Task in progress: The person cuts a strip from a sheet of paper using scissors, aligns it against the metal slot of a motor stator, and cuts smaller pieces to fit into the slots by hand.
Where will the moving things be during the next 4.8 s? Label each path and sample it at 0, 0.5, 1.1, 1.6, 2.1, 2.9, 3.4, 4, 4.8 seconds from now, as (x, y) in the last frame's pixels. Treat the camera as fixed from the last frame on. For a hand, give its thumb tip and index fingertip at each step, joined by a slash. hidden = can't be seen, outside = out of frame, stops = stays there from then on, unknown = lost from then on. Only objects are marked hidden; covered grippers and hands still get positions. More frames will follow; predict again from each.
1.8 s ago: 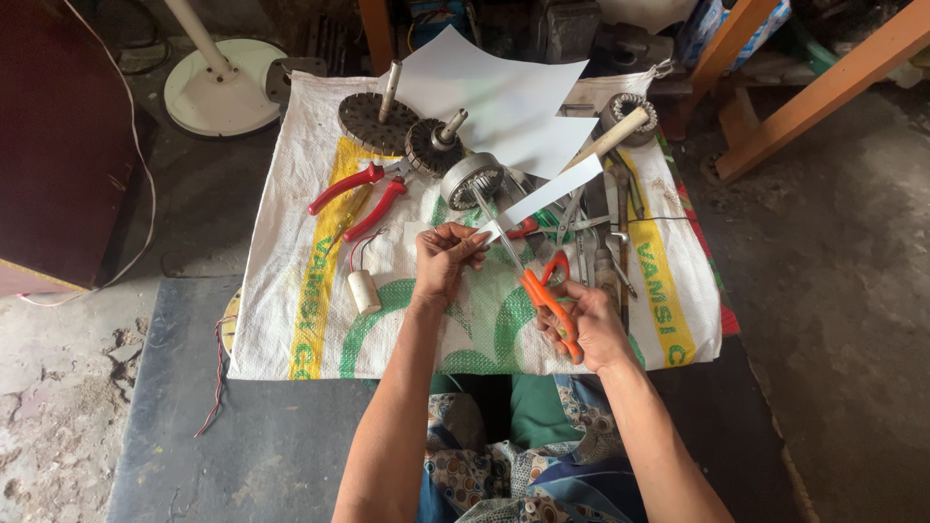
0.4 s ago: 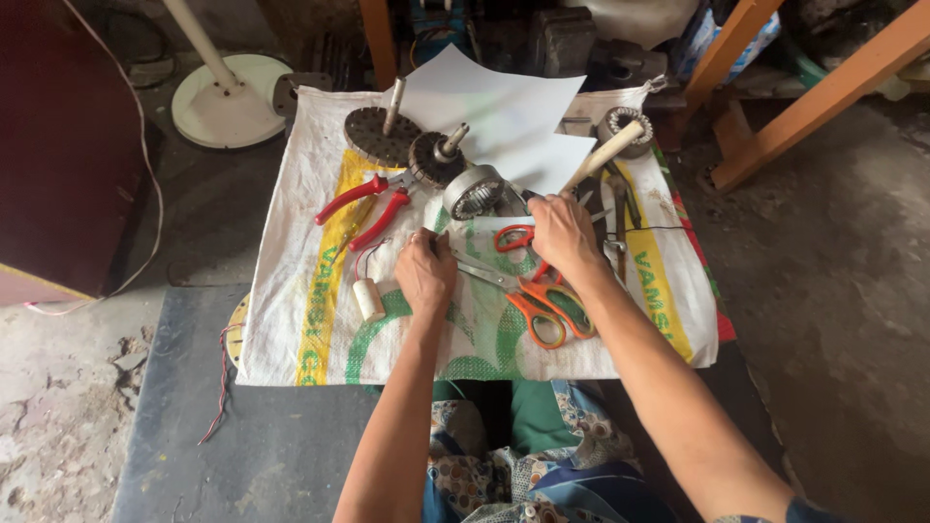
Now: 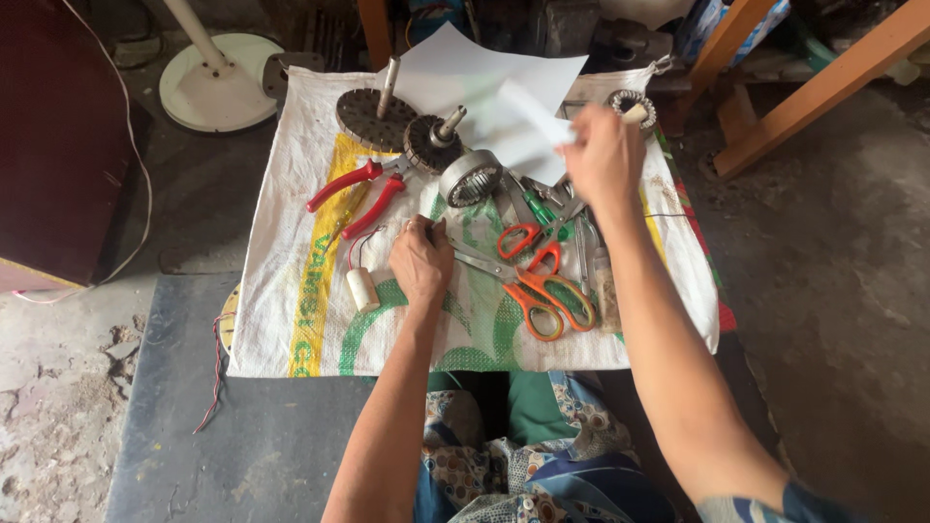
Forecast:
large orange-handled scissors: (523, 285) (523, 285) (523, 285) (551, 296) (588, 246) (605, 241) stops
small red-orange scissors: (541, 238) (541, 238) (541, 238) (541, 238) (541, 238) (557, 250) (559, 240) (549, 241) (573, 251)
long white paper strip: (535, 115) (502, 143) (517, 155) stops
left hand: (439, 225)/(431, 229) (437, 224)/(430, 231) (447, 221)/(449, 236) (421, 221)/(420, 231) (408, 229)/(403, 216) (449, 240)/(439, 223) (449, 264)/(410, 236) (418, 271)/(395, 236) (443, 273)/(445, 254)
right hand: (556, 147)/(571, 133) (519, 124)/(524, 114) (476, 233)/(482, 245) (479, 265)/(477, 246) (540, 226)/(529, 208) (501, 263)/(495, 248) (476, 258)/(472, 225) (453, 254)/(451, 219) (493, 258)/(504, 223)

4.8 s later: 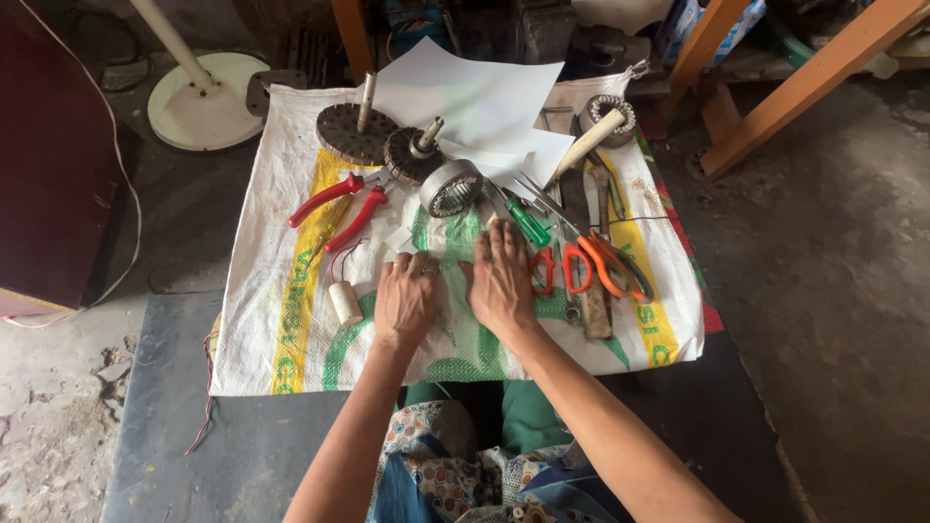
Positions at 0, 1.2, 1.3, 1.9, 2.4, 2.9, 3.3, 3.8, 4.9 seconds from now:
left hand: (428, 280)/(430, 261) (469, 236)/(471, 232) (468, 234)/(470, 231) (467, 236)/(468, 237) (464, 235)/(468, 236) (473, 243)/(470, 242) (475, 245)/(470, 244) (475, 247)/(469, 244) (476, 246)/(473, 237)
right hand: (479, 262)/(488, 226) (478, 239)/(479, 226) (478, 238)/(478, 229) (478, 237)/(477, 233) (479, 237)/(479, 236) (481, 240)/(477, 239) (484, 242)/(478, 240) (486, 244)/(480, 241) (481, 232)/(483, 235)

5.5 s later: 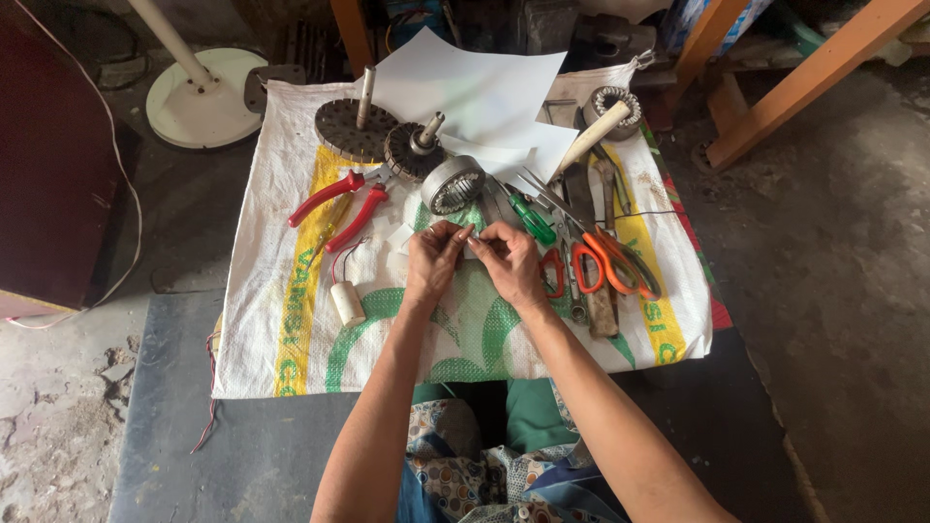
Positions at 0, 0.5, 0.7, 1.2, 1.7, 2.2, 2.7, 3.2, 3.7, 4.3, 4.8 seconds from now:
left hand: (469, 231)/(471, 238) (461, 232)/(466, 230) (462, 231)/(465, 231) (464, 231)/(460, 236) (462, 231)/(459, 238) (463, 230)/(462, 237) (475, 237)/(467, 240) (467, 226)/(461, 238) (465, 224)/(457, 235) (459, 252)/(455, 236) (459, 280)/(451, 241)
right hand: (472, 240)/(477, 241) (476, 238)/(473, 236) (478, 237)/(472, 239) (468, 244)/(467, 246) (465, 243)/(467, 245) (465, 243)/(469, 249) (473, 244)/(470, 241) (471, 242)/(476, 246) (474, 240)/(478, 246) (476, 250)/(476, 253) (491, 247)/(511, 239)

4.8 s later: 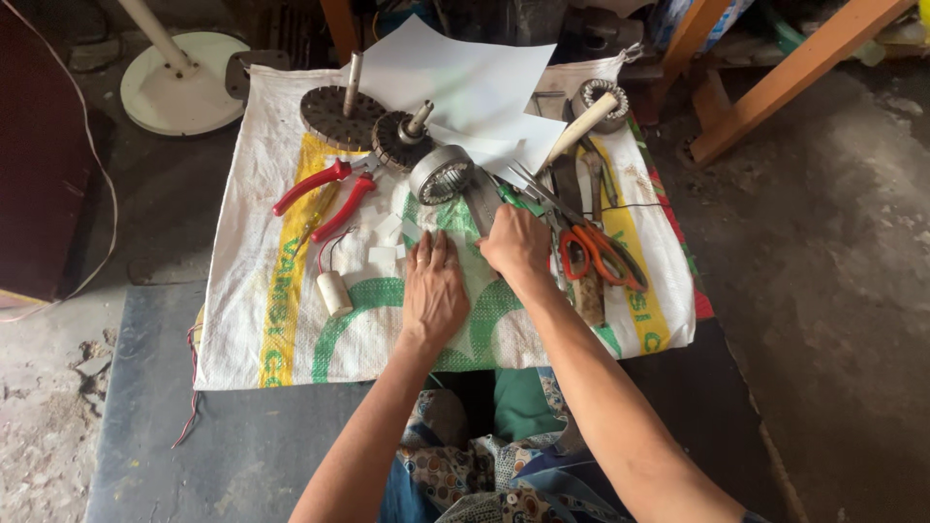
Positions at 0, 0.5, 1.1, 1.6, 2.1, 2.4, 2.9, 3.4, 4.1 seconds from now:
flat steel ruler: (482, 208) (516, 186) (520, 199) (506, 201) (503, 197) (504, 202) (493, 184) (493, 191) (494, 193)
left hand: (452, 274)/(444, 235) (452, 278)/(454, 238) (456, 275)/(461, 233) (454, 278)/(465, 238) (452, 272)/(464, 241) (453, 271)/(464, 240) (452, 273)/(464, 240) (455, 274)/(458, 270) (451, 280)/(453, 272)
right hand: (484, 241)/(504, 234) (503, 208)/(524, 190) (490, 219)/(494, 222) (476, 223)/(483, 222) (476, 222)/(486, 220) (474, 223)/(485, 225) (470, 223)/(478, 215) stops

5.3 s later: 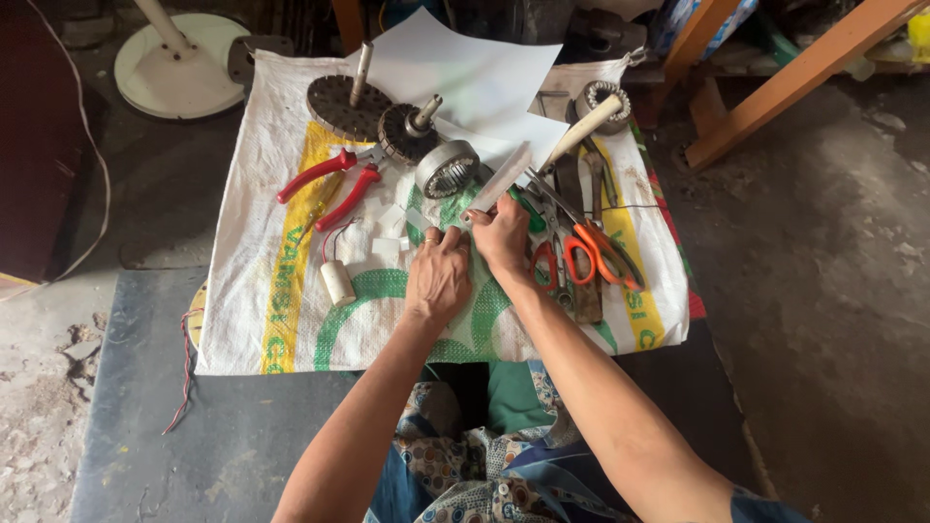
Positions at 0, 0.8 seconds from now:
flat steel ruler: (498, 182) (496, 206)
left hand: (458, 263)/(463, 250) (455, 242)/(461, 217)
right hand: (472, 209)/(484, 204) (478, 224)/(485, 223)

